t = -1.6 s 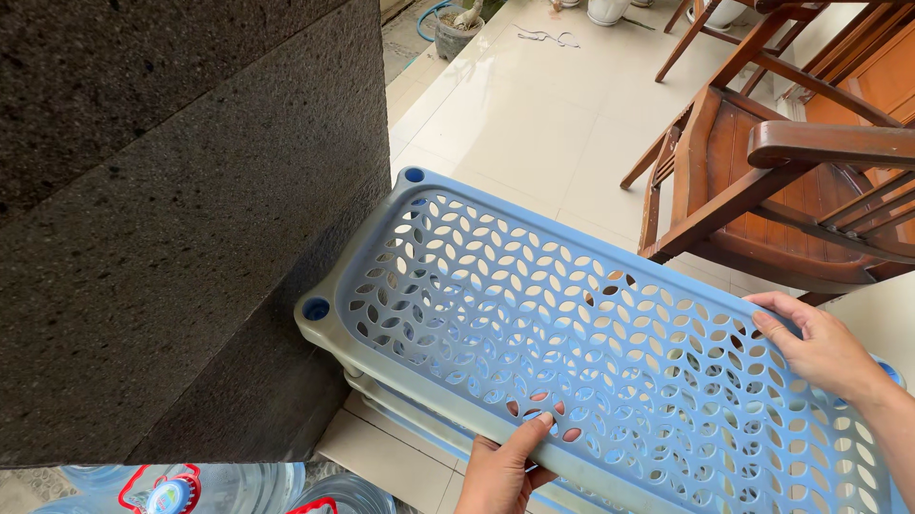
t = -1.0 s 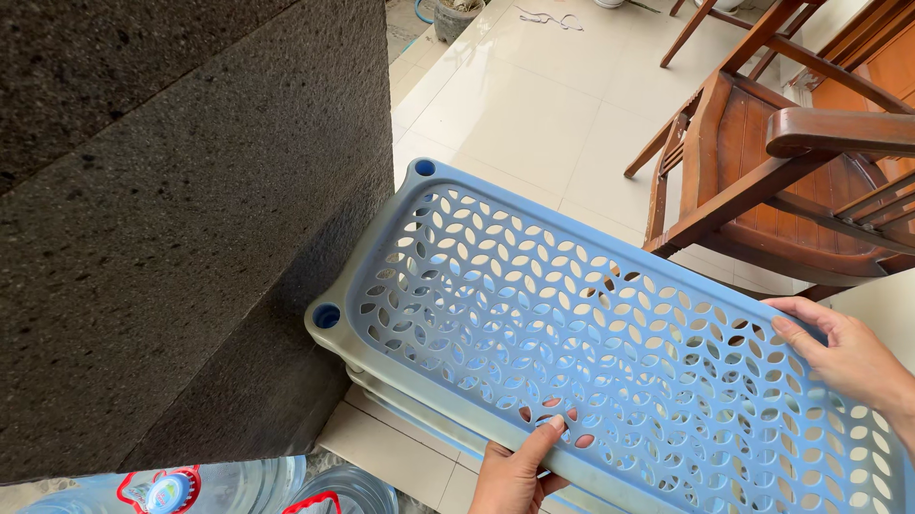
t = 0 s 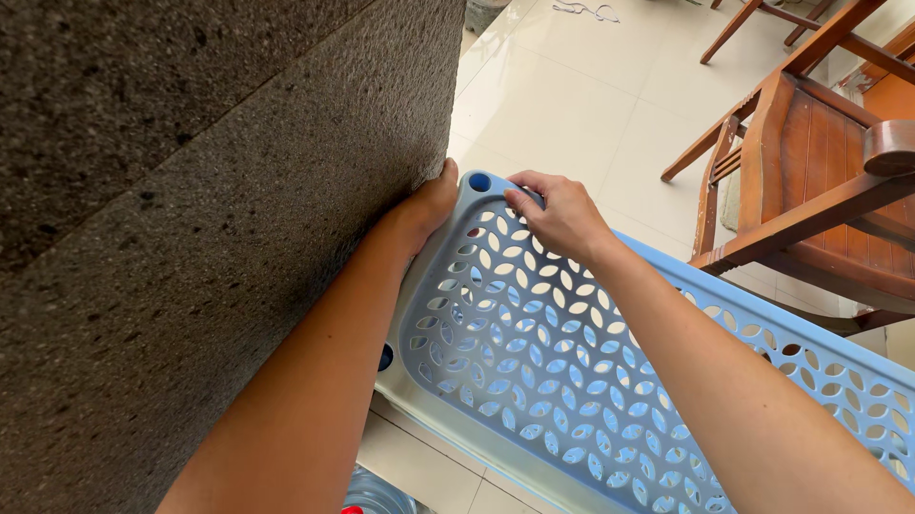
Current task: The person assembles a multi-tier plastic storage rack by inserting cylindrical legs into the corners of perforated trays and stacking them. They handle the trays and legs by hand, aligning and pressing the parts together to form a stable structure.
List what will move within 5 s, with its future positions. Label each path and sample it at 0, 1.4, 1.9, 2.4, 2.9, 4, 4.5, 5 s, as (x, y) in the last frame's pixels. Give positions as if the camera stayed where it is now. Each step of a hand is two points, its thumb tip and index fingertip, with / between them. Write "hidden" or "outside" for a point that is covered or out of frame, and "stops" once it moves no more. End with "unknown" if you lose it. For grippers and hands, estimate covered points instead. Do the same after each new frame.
blue perforated tray with open corner sockets: (665, 393) (646, 394) (638, 394) (656, 383) (656, 383) (643, 353) (665, 377) (681, 385)
left hand: (450, 160)/(450, 179) (354, 362)/(382, 348) (381, 385)/(383, 355) (367, 413)/(331, 360) (907, 365)/outside outside outside outside
right hand: (509, 193)/(506, 188) (383, 442)/(365, 328) (378, 414)/(343, 340) (386, 404)/(374, 305) outside outside/(912, 472) outside outside

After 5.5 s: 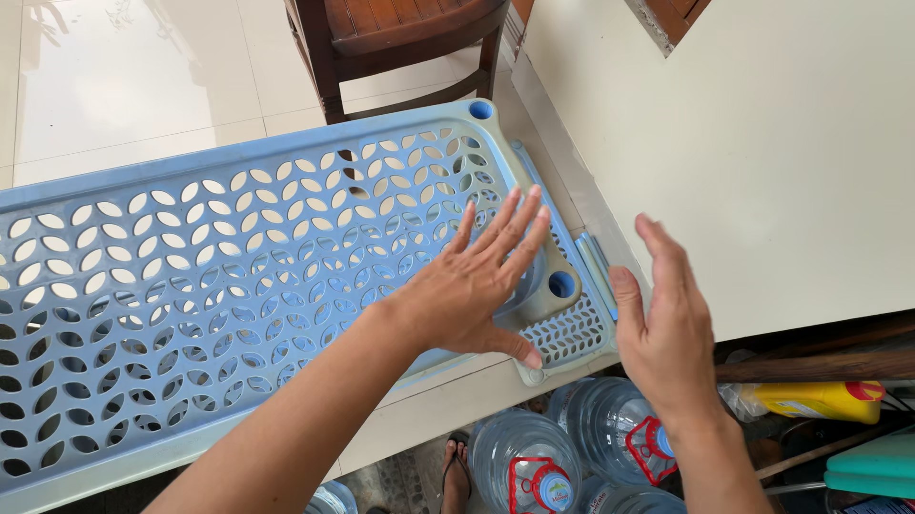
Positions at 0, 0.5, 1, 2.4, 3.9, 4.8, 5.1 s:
blue plastic tube leg: hidden hidden hidden hidden (615, 237) (600, 257) (604, 251)
left hand: (532, 377)/(536, 217) (518, 366)/(463, 239) (351, 227)/(275, 177) outside (669, 277)/(660, 249) (600, 270)/(590, 262) (614, 258)/(599, 248)
right hand: (618, 266)/(642, 221) (513, 282)/(528, 223) (432, 158)/(476, 106) outside (643, 257)/(641, 262) (605, 296)/(617, 290) (610, 283)/(619, 281)

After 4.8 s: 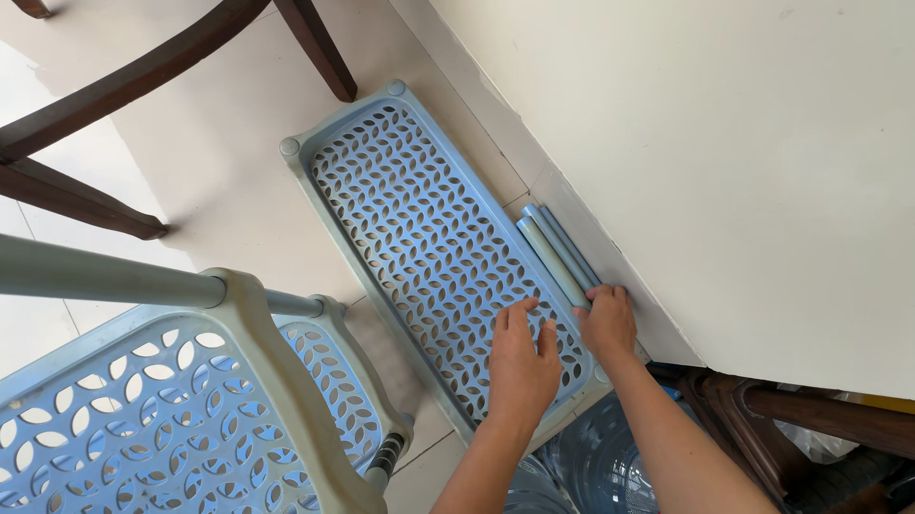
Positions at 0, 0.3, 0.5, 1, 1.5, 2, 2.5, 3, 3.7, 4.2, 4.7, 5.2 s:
blue plastic tube leg: (559, 251) (561, 252) (567, 185) hidden hidden hidden hidden hidden hidden hidden hidden hidden
blue plastic tube leg: hidden hidden hidden hidden hidden hidden hidden hidden hidden (522, 407) (535, 289) (548, 299)
left hand: (548, 326)/(531, 307) (564, 328)/(534, 301) (614, 348)/(530, 293) unknown
right hand: (576, 311)/(591, 297) (577, 302)/(592, 291) (561, 281)/(572, 259) unknown

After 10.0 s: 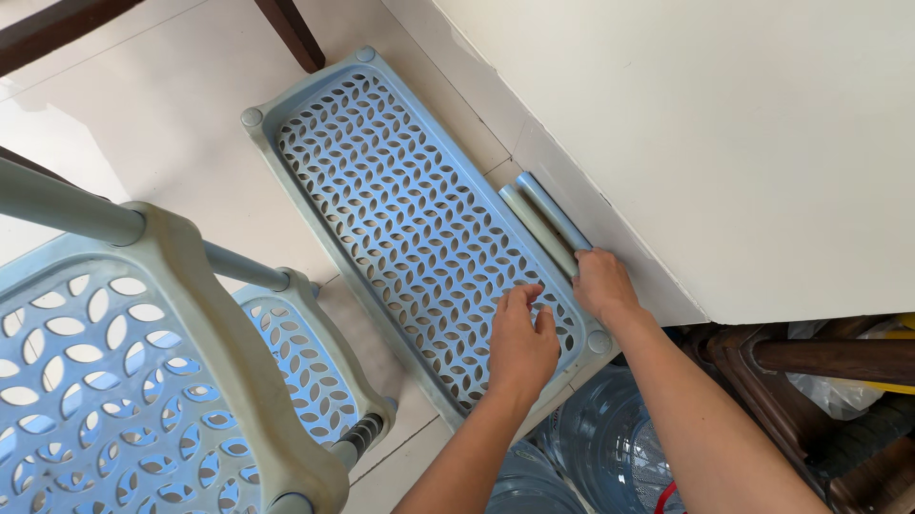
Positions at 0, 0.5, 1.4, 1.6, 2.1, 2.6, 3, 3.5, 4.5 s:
blue plastic tube leg: (540, 234) outside hidden hidden hidden hidden hidden hidden hidden
right hand: (576, 277)/(578, 255) (451, 135)/(474, 57) unknown

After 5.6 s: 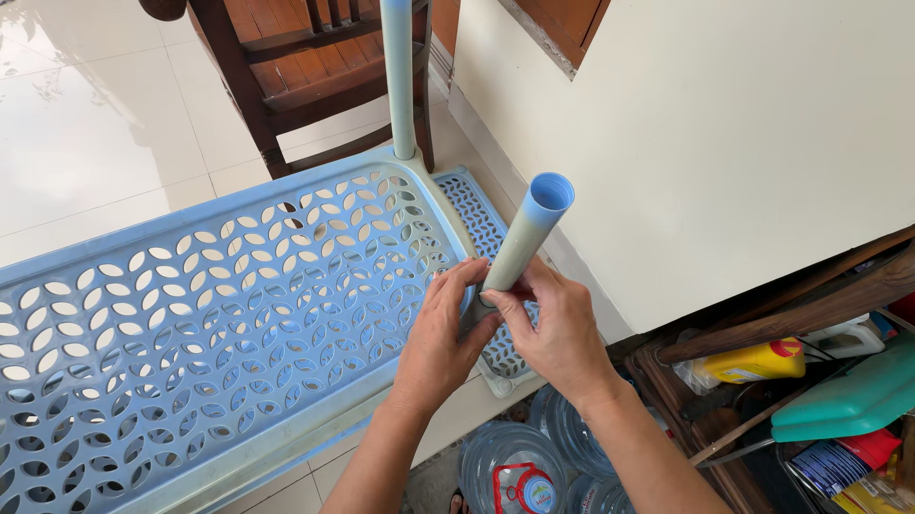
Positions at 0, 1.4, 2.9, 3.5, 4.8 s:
blue perforated tray with capped corners: (475, 250) (477, 283) (681, 178) (394, 174) (233, 235)
blue plastic tube leg: (518, 250) hidden (502, 280) hidden hidden
left hand: (497, 318)/(485, 263) (473, 329)/(441, 327) (608, 205)/(574, 232) (351, 345)/(343, 292) (158, 432)/(160, 370)
right hand: (489, 292)/(499, 271) (557, 315)/(566, 309) (851, 268)/(842, 273) (591, 21)/(584, 24) (0, 159)/outside

